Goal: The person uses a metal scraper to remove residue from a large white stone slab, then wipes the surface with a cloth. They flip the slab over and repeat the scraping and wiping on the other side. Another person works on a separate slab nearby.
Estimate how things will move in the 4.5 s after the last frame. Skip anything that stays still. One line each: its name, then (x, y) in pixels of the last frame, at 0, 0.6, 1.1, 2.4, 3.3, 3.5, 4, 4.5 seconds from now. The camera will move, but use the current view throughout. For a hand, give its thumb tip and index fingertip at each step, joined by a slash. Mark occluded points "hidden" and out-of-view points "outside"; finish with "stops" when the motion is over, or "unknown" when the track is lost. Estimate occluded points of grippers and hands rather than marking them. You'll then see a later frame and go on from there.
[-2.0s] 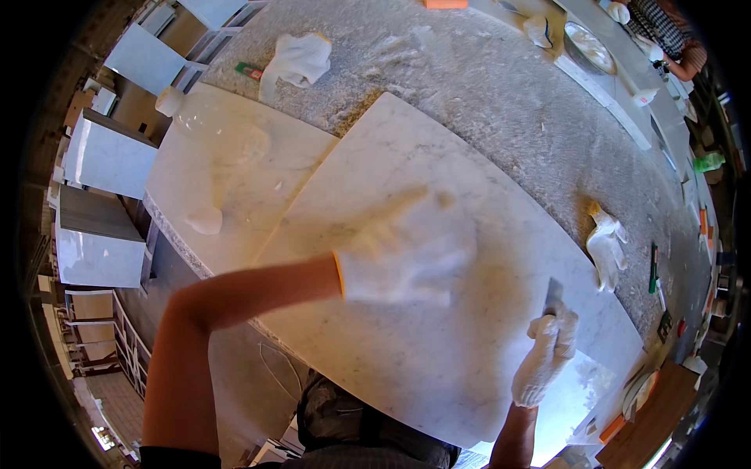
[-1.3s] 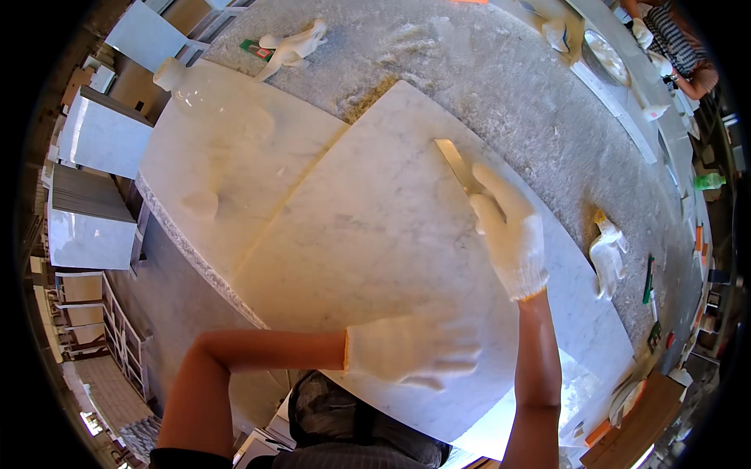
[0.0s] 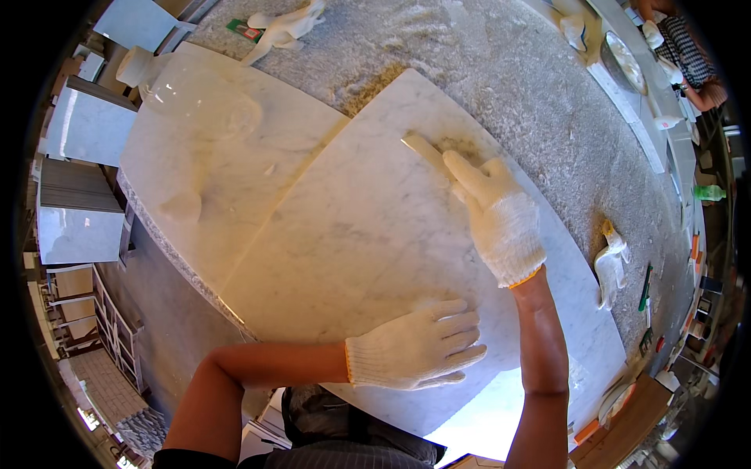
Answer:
metal scraper blade: (427, 154) (420, 159) (425, 167) (358, 347) (380, 330) (363, 329) (345, 335) (325, 335)
left hand: (459, 378)/(480, 351) (457, 378)/(480, 350) (458, 380)/(480, 349) (432, 235)/(451, 192) (386, 146)/(406, 135) (394, 153)/(411, 138) (450, 225)/(463, 188) (420, 219)/(426, 205)
right hand: (464, 191)/(454, 159) (466, 183)/(448, 159) (471, 178)/(453, 159) (402, 354)/(395, 338) (401, 336)/(397, 323) (377, 336)/(371, 319) (364, 337)/(360, 321) (354, 338)/(354, 320)

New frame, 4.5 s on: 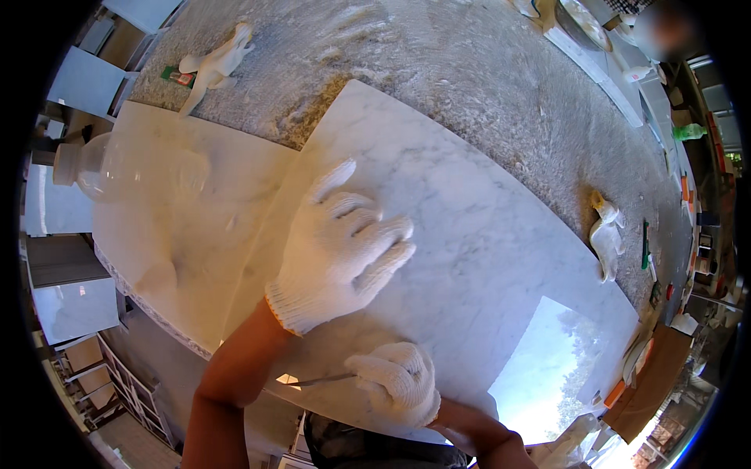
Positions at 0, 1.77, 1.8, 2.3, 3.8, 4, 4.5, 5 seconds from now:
metal scraper blade: (326, 380) (638, 372) (637, 371) (630, 361) (529, 251) (478, 219) (441, 203) (471, 202)
left hand: (395, 244)/(398, 229) (382, 219)/(385, 196) (384, 218)/(387, 195) (369, 220)/(374, 194) (397, 283)/(399, 266) (398, 284)/(403, 268) (396, 295)/(405, 274) (398, 296)/(405, 272)
right hand: (356, 375)/(350, 362) (629, 388)/(632, 381) (630, 387)/(632, 380) (629, 371)/(628, 366) (551, 274)/(543, 259) (511, 239)/(499, 223) (477, 227)/(473, 211) (494, 230)/(476, 215)

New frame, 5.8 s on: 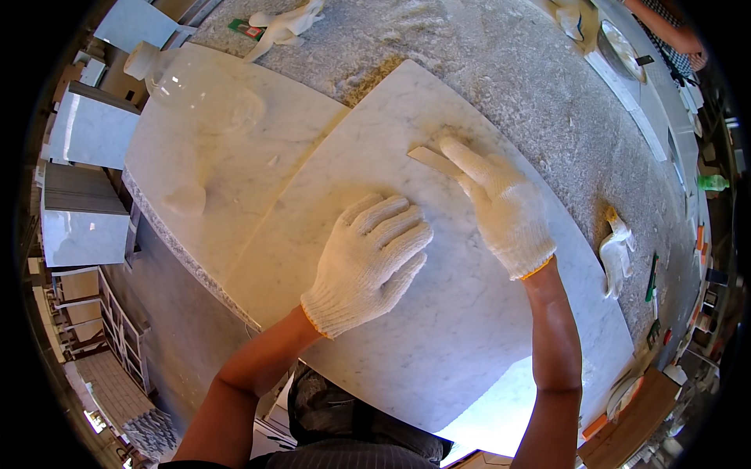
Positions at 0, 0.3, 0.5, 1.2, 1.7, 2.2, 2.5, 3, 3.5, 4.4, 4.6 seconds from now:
metal scraper blade: (434, 162) (426, 158) (427, 151) (430, 157) (436, 137) (525, 168) (540, 160) (539, 155) stops
small translucent squeeze bottle: (185, 199) (185, 199) (185, 199) (185, 199) (185, 199) (185, 199) (178, 209) (288, 176) (403, 155) (410, 155) (411, 154)
left hand: (416, 258)/(425, 235) (416, 257)/(427, 235) (416, 258)/(428, 234) (417, 252)/(427, 231) (419, 251)/(428, 232) (261, 245)/(216, 227) (197, 193)/(164, 192) (287, 189)/(279, 162) (371, 163)/(394, 133) (364, 164)/(403, 137) (366, 164)/(405, 137)
right hand: (469, 175)/(455, 152) (474, 185)/(449, 157) (474, 175)/(447, 144) (473, 183)/(453, 157) (470, 158)/(455, 133) (533, 203)/(550, 172) (538, 203)/(556, 176) (529, 202)/(558, 173) (538, 200)/(538, 183) (539, 196)/(545, 179) (541, 195)/(543, 178)

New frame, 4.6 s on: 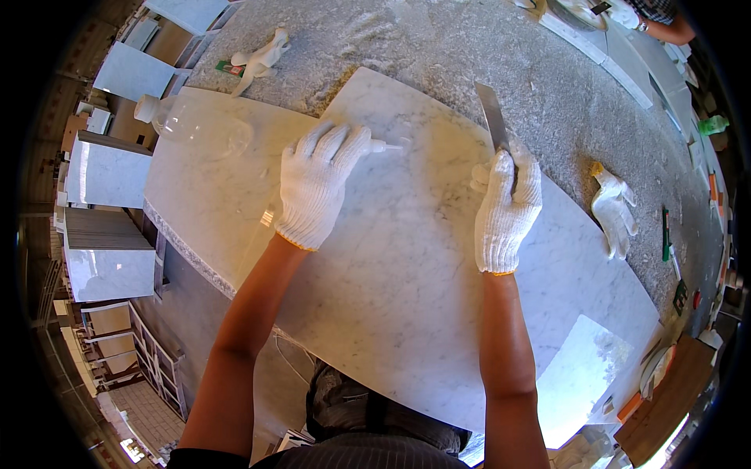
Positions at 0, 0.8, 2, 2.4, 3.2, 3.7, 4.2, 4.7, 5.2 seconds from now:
metal scraper blade: (492, 116) (490, 116) (517, 116) (516, 115) (502, 118) (498, 117) (494, 117) (504, 116) (554, 122)
small translucent squeeze bottle: (368, 145) (369, 146) (195, 198) (196, 198) (205, 185) stops
left hand: (338, 162)/(364, 132) (340, 162)/(366, 132) (219, 184)/(195, 181) (220, 185)/(196, 179) (391, 200)/(386, 135) (397, 171)/(410, 137) (384, 173)/(388, 119) (412, 141)/(408, 87) (356, 102)/(346, 76)
right hand: (502, 159)/(504, 143) (499, 160)/(504, 143) (510, 158)/(512, 146) (510, 155)/(510, 145) (499, 158)/(501, 148) (496, 158)/(498, 147) (492, 158)/(495, 146) (502, 157)/(504, 146) (544, 156)/(549, 151)

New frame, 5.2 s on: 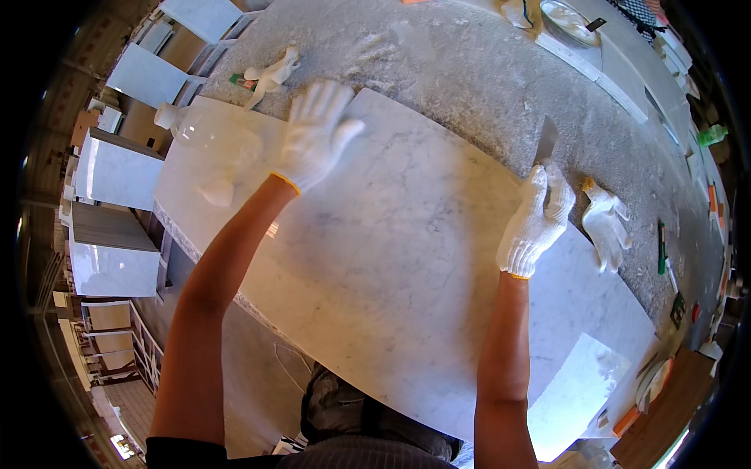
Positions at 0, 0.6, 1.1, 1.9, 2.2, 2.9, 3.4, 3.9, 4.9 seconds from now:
metal scraper blade: (546, 141) (535, 142) (415, 145) (399, 149) (393, 147) (390, 145) (383, 163) (385, 167) (392, 191)
left hand: (362, 121)/(353, 96) (445, 303)/(465, 268) (480, 410)/(473, 395) (479, 406)/(474, 401) (479, 405)/(473, 401) (479, 404)/(474, 399) (482, 404)/(476, 400) (482, 402)/(476, 397) (427, 216)/(429, 225)
right hand: (536, 174)/(540, 169) (529, 175)/(528, 168) (440, 166)/(440, 147) (430, 171)/(421, 148) (428, 169)/(416, 147) (422, 160)/(406, 141) (426, 170)/(407, 155) (423, 169)/(407, 155) (435, 228)/(431, 187)

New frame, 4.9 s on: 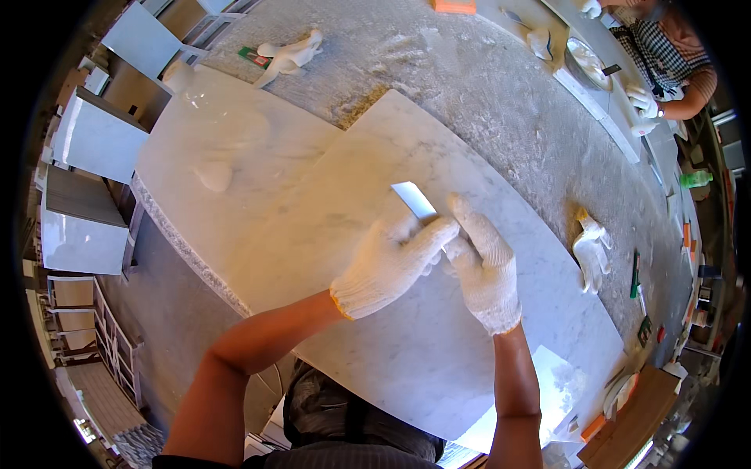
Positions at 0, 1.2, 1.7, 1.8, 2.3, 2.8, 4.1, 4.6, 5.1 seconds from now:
metal scraper blade: (415, 202) (542, 310) (540, 310) (542, 342) (582, 404) (601, 387) (523, 291) (520, 289) (522, 285)
small folded wiping pad: (574, 424) (574, 424) (574, 424) (574, 424) (568, 413) (572, 397) (427, 153) (426, 174) (423, 158)
left hand: (451, 232)/(447, 240) (431, 216)/(434, 179) (428, 218)/(424, 191) (410, 244)/(407, 224) (398, 337)/(404, 324) (399, 344)/(409, 333) (419, 165)/(423, 157) (426, 181)/(406, 165) (410, 166)/(414, 161)
right hand: (454, 243)/(456, 203) (530, 323)/(527, 328) (531, 331)/(536, 323) (538, 359)/(544, 350) (571, 416)/(571, 412) (584, 396)/(573, 390) (507, 318)/(511, 310) stops

